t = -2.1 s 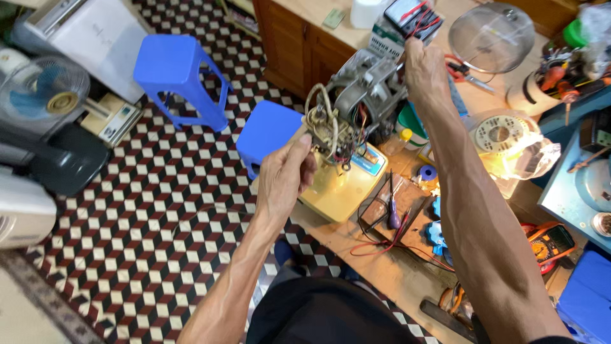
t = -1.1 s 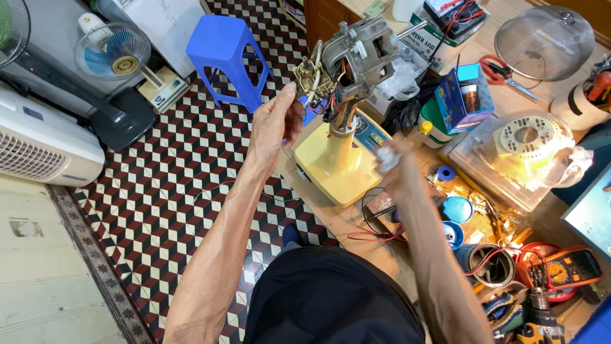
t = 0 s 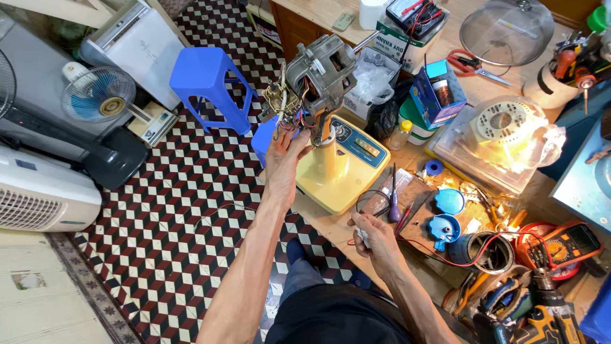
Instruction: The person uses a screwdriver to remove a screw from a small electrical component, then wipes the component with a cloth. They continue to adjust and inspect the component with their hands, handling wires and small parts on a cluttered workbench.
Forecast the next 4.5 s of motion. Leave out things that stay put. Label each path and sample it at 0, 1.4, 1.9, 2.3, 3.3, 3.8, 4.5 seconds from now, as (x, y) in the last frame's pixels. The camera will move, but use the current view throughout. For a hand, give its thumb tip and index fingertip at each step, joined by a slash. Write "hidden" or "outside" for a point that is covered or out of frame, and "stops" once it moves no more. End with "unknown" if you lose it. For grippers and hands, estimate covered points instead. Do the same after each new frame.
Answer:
crumpled white cloth: (362, 234) (361, 240) (352, 224) (320, 187) (312, 189) (325, 263) (343, 225)
left hand: (304, 134)/(298, 118) (253, 82)/(255, 63) (349, 226)/(343, 206) (320, 185)/(320, 181) (312, 183)/(318, 167) (323, 250)/(334, 242) (343, 203)/(354, 194)
right hand: (356, 214)/(351, 225) (362, 220)/(350, 230) (357, 216)/(358, 213) (350, 184)/(328, 187) (409, 124)/(420, 115) (416, 221)/(421, 222) (359, 193)/(357, 191)

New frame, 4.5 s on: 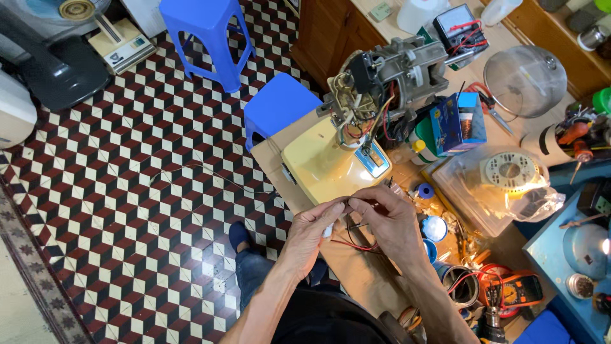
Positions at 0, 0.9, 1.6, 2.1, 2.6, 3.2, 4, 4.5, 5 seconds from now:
crumpled white cloth: (328, 229) (353, 180) (356, 161) (374, 137) (336, 123) (341, 130) (336, 127) (336, 130) (335, 135)
small metal screw: (346, 203) (369, 143) (379, 120) (386, 103) (369, 106) (372, 116) hidden hidden hidden
left hand: (336, 207)/(347, 201) (358, 153)/(366, 149) (355, 128)/(361, 127) (371, 110)/(379, 114) (357, 107)/(364, 99) (364, 118)/(368, 114) (362, 113)/(366, 110) (361, 118)/(363, 116) (359, 126)/(362, 122)
right hand: (354, 203)/(352, 199) (383, 129)/(379, 130) (379, 121)/(380, 116) (402, 102)/(390, 109) (387, 111)/(380, 109) (382, 117)/(380, 112) (382, 111)/(377, 110) (381, 113)/(374, 115) (381, 122)/(374, 121)

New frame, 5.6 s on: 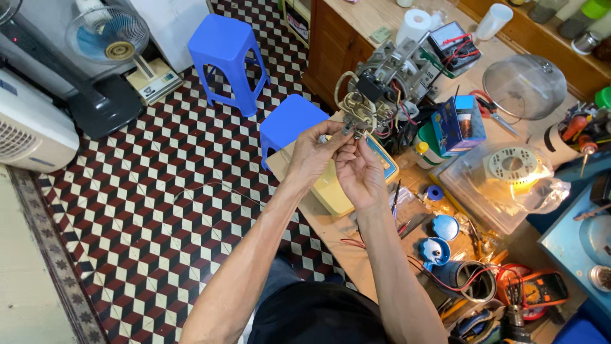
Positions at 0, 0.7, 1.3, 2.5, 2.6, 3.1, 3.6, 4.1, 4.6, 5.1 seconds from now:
grey fan motor with wiring: (387, 88) (369, 94) (391, 98) (371, 93) (371, 92) (369, 95) (369, 93) (375, 97) (374, 93) (379, 96)
crumpled white cloth: (323, 139) (329, 155) (334, 168) (310, 139) (312, 139) (312, 156) (327, 162) (331, 168) (327, 167) (331, 172)
left hand: (347, 132)/(349, 131) (327, 132)/(332, 134) (350, 145)/(359, 150) (337, 136)/(341, 143) (336, 137)/(343, 146) (333, 139)/(348, 148) (339, 136)/(345, 146) (344, 142)/(351, 151) (340, 139)/(352, 143) (345, 144)/(358, 151)
right hand: (366, 135)/(355, 131) (354, 142)/(347, 136) (370, 158)/(364, 150) (351, 159)/(358, 150) (354, 159)/(358, 152) (356, 190)/(356, 185) (341, 221)/(341, 217) (340, 218)/(339, 213) (345, 223)/(345, 218) (366, 176)/(375, 168)

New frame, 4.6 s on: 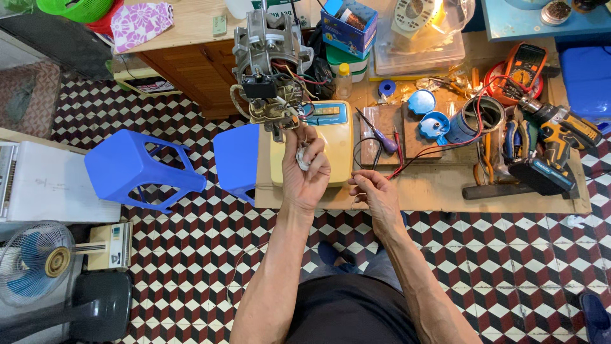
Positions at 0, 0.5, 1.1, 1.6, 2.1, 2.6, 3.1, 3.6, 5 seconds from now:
grey fan motor with wiring: (270, 72) (276, 69) (286, 67) (274, 68) (263, 73) (264, 71) (269, 70) (270, 69) (279, 69)
crumpled white cloth: (303, 159) (309, 158) (294, 159) (258, 150) (253, 151) (258, 148) (260, 146) (262, 147) (278, 147)
left hand: (286, 130)/(299, 123) (294, 129)/(308, 123) (287, 127)/(305, 127) (275, 131)/(274, 134) (272, 134)/(273, 139) (277, 132)/(277, 139) (280, 129)/(281, 134) (281, 132)/(281, 137) (294, 132)/(297, 137)
right hand: (357, 177)/(353, 174) (335, 133)/(334, 120) (307, 122)/(301, 117) (296, 129)/(288, 120) (294, 129)/(287, 122) (301, 129)/(297, 122) (302, 126)/(297, 117) (307, 125)/(306, 118) (315, 123)/(317, 112)

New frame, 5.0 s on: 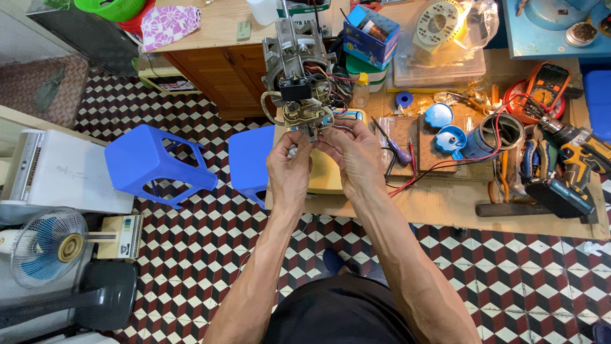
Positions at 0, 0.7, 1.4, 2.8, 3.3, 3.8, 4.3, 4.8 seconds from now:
grey fan motor with wiring: (299, 75) (296, 77) (290, 79) (285, 82) (289, 82) (291, 80) (295, 79) (287, 83)
crumpled white cloth: (292, 151) (284, 153) (277, 154) (273, 156) (291, 174) (297, 168) (304, 162) (353, 150)
left hand: (309, 137)/(311, 143) (304, 141)/(305, 141) (298, 141)/(297, 139) (295, 143)/(295, 142) (292, 144)/(300, 147) (298, 141)/(306, 143) (298, 136)/(312, 135) (292, 141)/(307, 135)
right hand: (330, 129)/(332, 119) (328, 132)/(329, 127) (320, 133)/(311, 133) (316, 133)/(309, 137) (333, 139)/(313, 141) (332, 143)/(313, 140) (330, 160)/(327, 146) (298, 176)/(292, 156)

